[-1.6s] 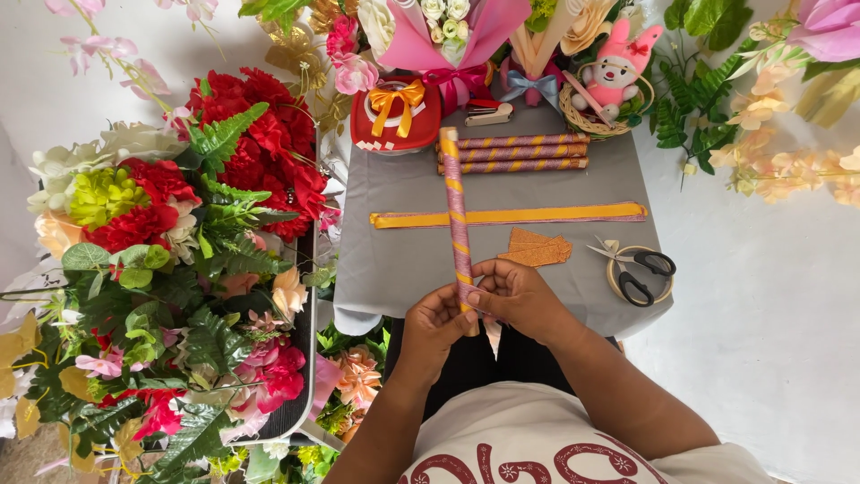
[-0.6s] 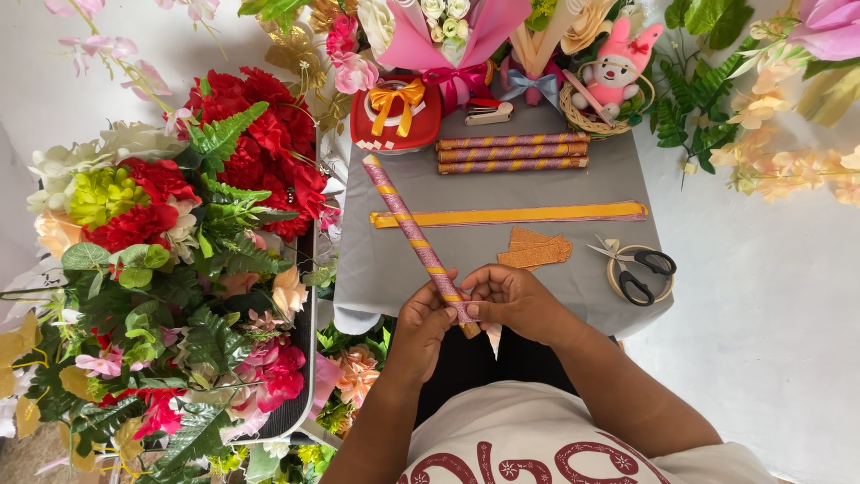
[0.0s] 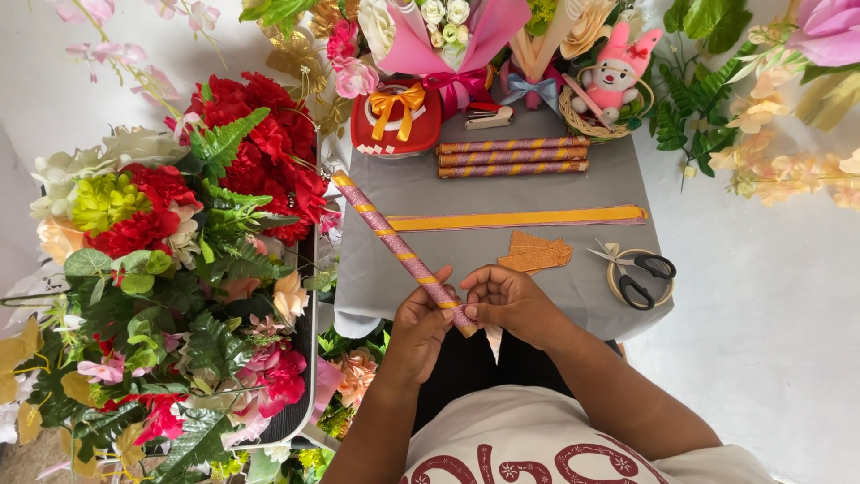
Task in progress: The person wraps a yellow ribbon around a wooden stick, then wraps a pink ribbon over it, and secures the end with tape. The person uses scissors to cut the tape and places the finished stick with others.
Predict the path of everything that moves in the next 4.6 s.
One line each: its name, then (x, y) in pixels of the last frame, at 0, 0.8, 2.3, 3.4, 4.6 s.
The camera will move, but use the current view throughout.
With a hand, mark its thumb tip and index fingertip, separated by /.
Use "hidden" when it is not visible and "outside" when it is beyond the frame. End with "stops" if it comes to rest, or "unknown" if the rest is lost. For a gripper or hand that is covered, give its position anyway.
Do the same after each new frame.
pink and yellow ribbon-wrapped stick: (404, 254) (392, 245) (356, 267) (450, 298) (441, 311)
orange glitter strip: hidden hidden hidden (525, 260) (502, 265)
left hand: (454, 314)/(448, 270) (461, 294)/(446, 261) (464, 287)/(437, 268) (454, 350)/(455, 319) (448, 267)/(449, 257)
right hand: (466, 310)/(462, 288) (460, 285)/(459, 280) (469, 284)/(474, 277) (452, 307)/(447, 298) (510, 274)/(507, 272)

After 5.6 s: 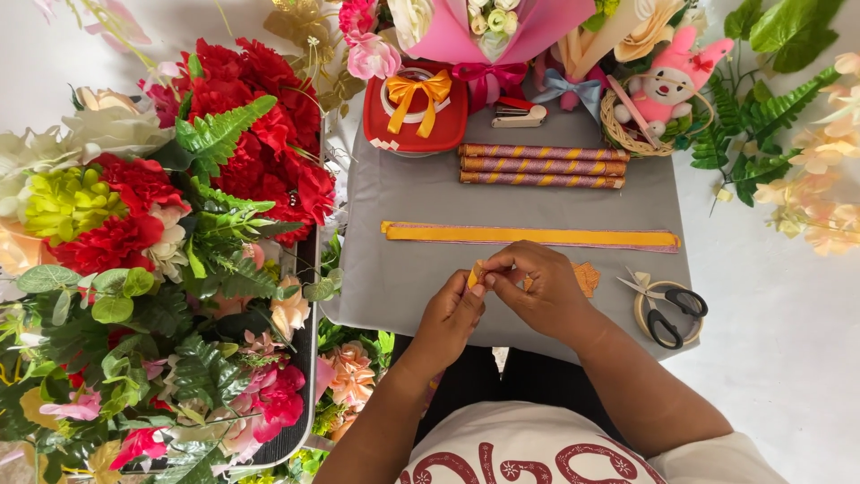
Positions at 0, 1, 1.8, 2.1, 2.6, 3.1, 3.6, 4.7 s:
pink and yellow ribbon-wrapped stick: (450, 339) (404, 297) (442, 313) (441, 320) (447, 341) (453, 338) (449, 326) (458, 337)
orange glitter strip: (524, 282) (419, 136) (484, 262) (498, 271) (484, 288) (491, 297) (477, 285) (478, 301)
left hand: (477, 283)/(491, 291) (417, 260)/(431, 267) (465, 284)/(469, 292) (459, 282)/(472, 288) (462, 302)/(469, 282) (461, 301)/(465, 283) (463, 292)/(447, 267) (465, 301)/(476, 291)
right hand: (488, 276)/(483, 271) (410, 145)/(411, 146) (468, 275)/(469, 272) (472, 274)/(471, 244) (485, 288)/(481, 285) (483, 295)/(468, 274) (484, 291)/(467, 265) (485, 292)/(470, 284)

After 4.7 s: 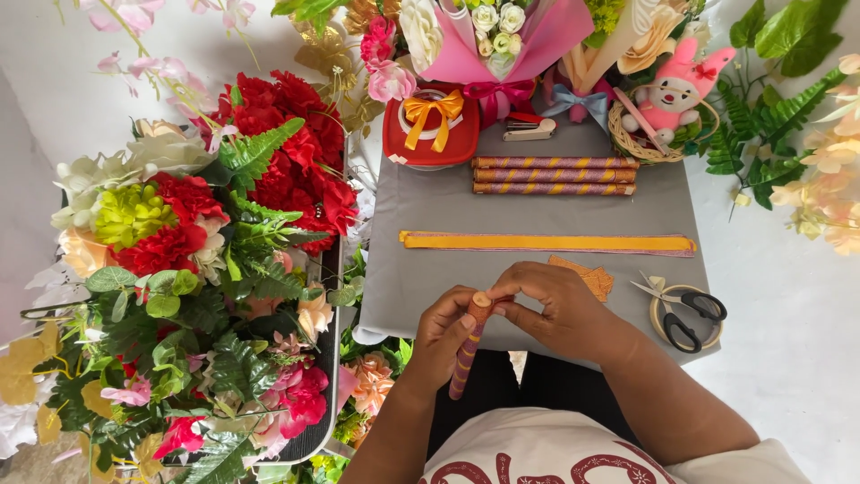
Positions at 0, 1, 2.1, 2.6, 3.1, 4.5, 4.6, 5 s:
pink and yellow ribbon-wrapped stick: (468, 347) (435, 339) (373, 284) (388, 300) (415, 319) (423, 338) (429, 352) (493, 333)
black-handled scissors: (677, 308) (677, 308) (677, 308) (677, 308) (677, 308) (677, 308) (677, 308) (699, 279)
orange glitter strip: (484, 311) (453, 300) (398, 256) (412, 263) (449, 290) (364, 271) (406, 269) (476, 411)
left hand: (475, 312)/(486, 303) (462, 307)/(455, 294) (400, 262)/(404, 254) (420, 270)/(423, 259) (453, 291)/(458, 286) (381, 285)/(382, 267) (411, 289)/(408, 273) (477, 275)/(470, 263)
right hand: (493, 303)/(478, 295) (449, 307)/(459, 292) (407, 194)/(407, 193) (419, 261)/(420, 261) (454, 288)/(447, 262) (522, 346)/(519, 321) (537, 331)/(533, 319) (690, 277)/(681, 269)

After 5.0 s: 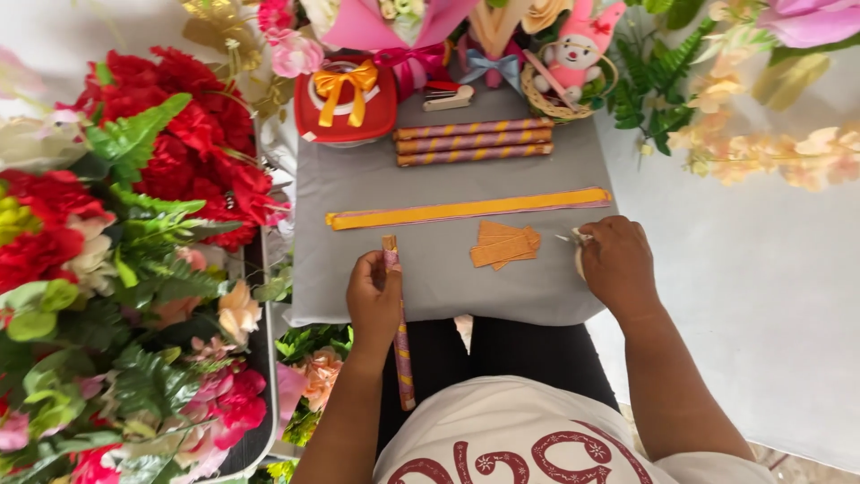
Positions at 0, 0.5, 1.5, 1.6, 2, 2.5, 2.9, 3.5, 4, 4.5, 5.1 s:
pink and yellow ribbon-wrapped stick: (399, 324) (411, 317) (405, 302) (405, 302) (405, 302) (405, 302) (405, 302) (405, 302) (405, 302) (405, 302) (404, 320)
black-handled scissors: (594, 243) (593, 254) (582, 258) (582, 258) (605, 244) (596, 243) (590, 248) (582, 256) (573, 251) (575, 252) (578, 259)
small piece of white tape: hidden hidden hidden hidden (550, 248) (555, 243) (552, 247) (356, 166) hidden hidden (301, 132)
left hand: (393, 266)/(386, 255) (411, 270)/(375, 242) (550, 253)/(548, 214) (551, 252)/(549, 217) (545, 249)/(545, 228) (544, 246)/(550, 244) (547, 247)/(551, 246) (376, 158)/(381, 154) (315, 151)/(331, 137) (325, 143)/(322, 109) (414, 269)/(394, 266)
right hand: (590, 243)/(583, 236) (602, 264)/(598, 240) (572, 281)/(568, 247) (575, 281)/(569, 249) (604, 268)/(595, 234) (607, 268)/(592, 235) (599, 263)/(576, 239) (593, 278)/(589, 259) (590, 273)/(582, 253) (593, 276)/(581, 250) (591, 281)/(591, 266)

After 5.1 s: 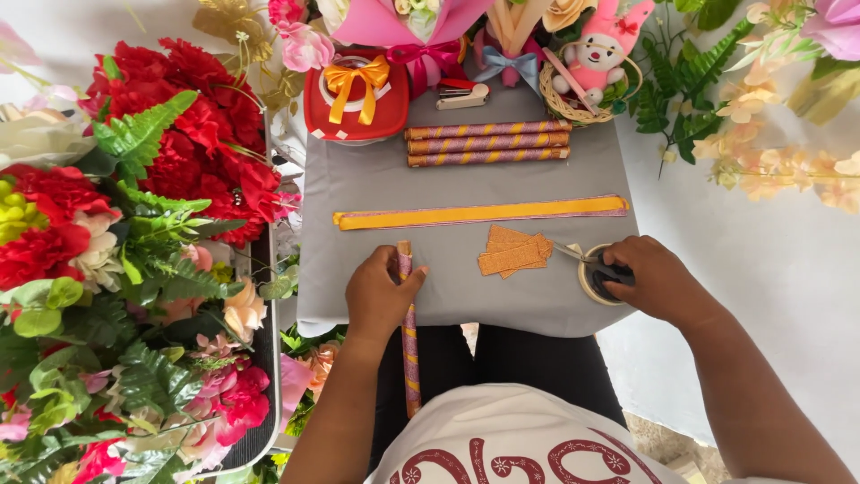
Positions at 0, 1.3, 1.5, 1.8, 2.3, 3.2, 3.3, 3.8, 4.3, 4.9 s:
pink and yellow ribbon-wrapped stick: (408, 329) (391, 343) (387, 346) (385, 341) (361, 338) (277, 238) (280, 238) (268, 268) (329, 308) (350, 374)
orange glitter strip: (511, 258) (455, 269) (434, 274) (430, 267) (415, 255) (354, 218) (355, 219) (358, 245) (396, 265) (415, 271)
left hand: (422, 270)/(401, 265) (416, 269)/(429, 257) (419, 270)/(433, 258) (423, 274)/(437, 258) (416, 265)/(431, 260) (355, 236)/(370, 227) (355, 236)/(370, 226) (366, 248)/(383, 240) (399, 269)/(413, 259) (409, 275)/(417, 260)
right hand: (608, 288)/(609, 272) (462, 270)/(460, 270) (444, 276)/(437, 283) (441, 268)/(434, 272) (425, 260)/(418, 262) (356, 119)/(355, 122) (356, 119)/(356, 122) (366, 239)/(370, 244) (401, 256)/(396, 243) (430, 270)/(425, 265)

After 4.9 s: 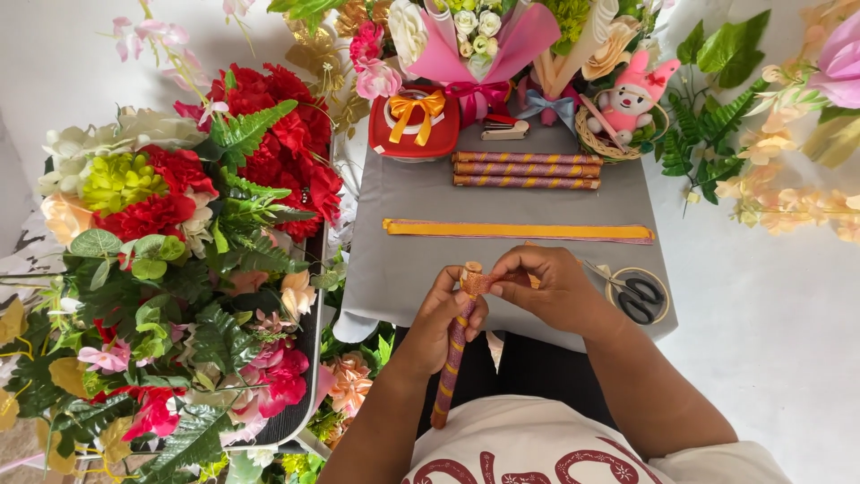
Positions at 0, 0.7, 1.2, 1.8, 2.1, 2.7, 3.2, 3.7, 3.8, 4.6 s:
pink and yellow ribbon-wrapped stick: (454, 347) (470, 342) (467, 349) (462, 345) (466, 342) (434, 336) (406, 325) (400, 325) (401, 325) (435, 327)
orange glitter strip: (438, 419) (461, 396) (461, 392) (457, 394) (454, 392) (428, 392) (418, 386) (409, 386) (410, 387) (437, 386)
orange glitter strip: (480, 284) (483, 298) (475, 315) (477, 304) (482, 303) (441, 287) (394, 262) (388, 264) (389, 265) (433, 276)
small piece of white tape: (379, 149) (379, 149) (379, 149) (379, 149) (379, 149) (379, 149) (382, 149) (377, 172) (378, 200) (431, 274)
left hand: (467, 291)/(473, 279) (468, 300)/(482, 290) (460, 297)/(478, 302) (480, 315)/(475, 301) (476, 311)/(491, 307) (446, 296)/(441, 285) (396, 271)/(398, 265) (395, 273)/(394, 268) (396, 273)/(393, 268) (442, 285)/(436, 279)
right hand: (491, 285)/(487, 280) (488, 295)/(474, 276) (482, 309)/(463, 286) (484, 301)/(467, 284) (487, 305)/(469, 282) (430, 289)/(441, 277) (389, 148)/(387, 146) (391, 176)/(388, 177) (391, 203)/(389, 205) (433, 275)/(439, 248)

